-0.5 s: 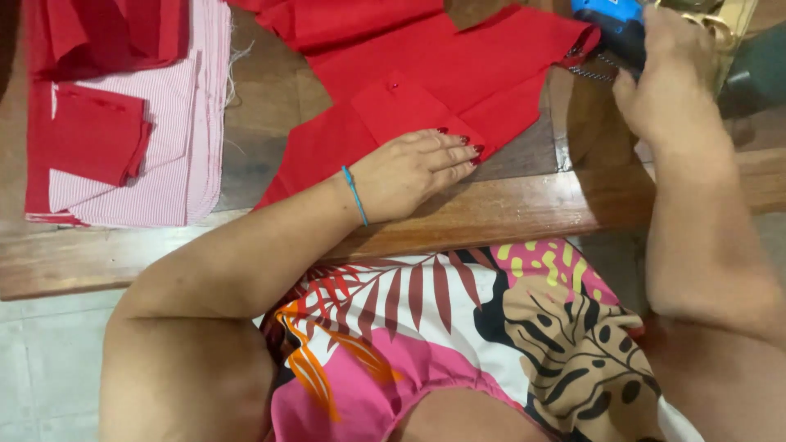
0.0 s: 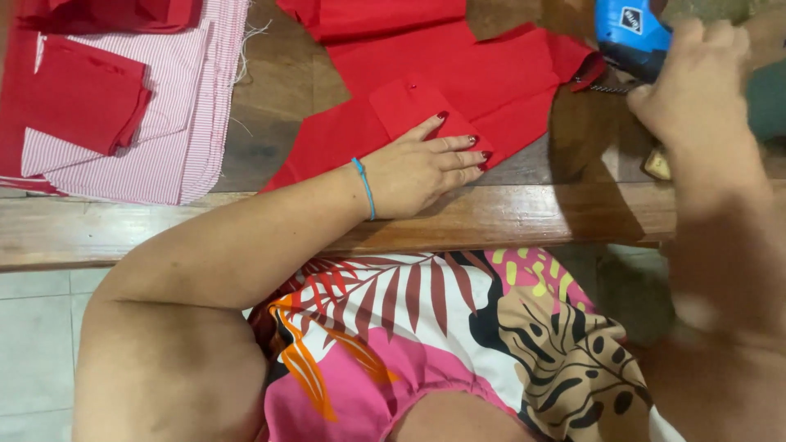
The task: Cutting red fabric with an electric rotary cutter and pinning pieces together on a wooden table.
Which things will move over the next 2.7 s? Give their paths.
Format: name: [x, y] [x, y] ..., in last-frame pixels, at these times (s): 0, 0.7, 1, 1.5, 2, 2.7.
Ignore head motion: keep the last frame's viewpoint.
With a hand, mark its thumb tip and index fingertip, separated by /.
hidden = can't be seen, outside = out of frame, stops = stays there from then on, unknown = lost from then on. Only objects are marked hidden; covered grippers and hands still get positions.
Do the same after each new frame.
blue and black electric cutter: [636, 34] [595, 210] [582, 209] [578, 202] [578, 199] [577, 191]
left hand: [451, 188]/[480, 171] [455, 189]/[483, 174] [454, 188]/[485, 171] [457, 187]/[485, 172] [462, 183]/[486, 173] [465, 181]/[488, 172]
right hand: [641, 92]/[685, 42] [628, 259]/[623, 223] [615, 264]/[618, 223] [600, 251]/[601, 212] [599, 249]/[602, 206] [597, 241]/[593, 204]

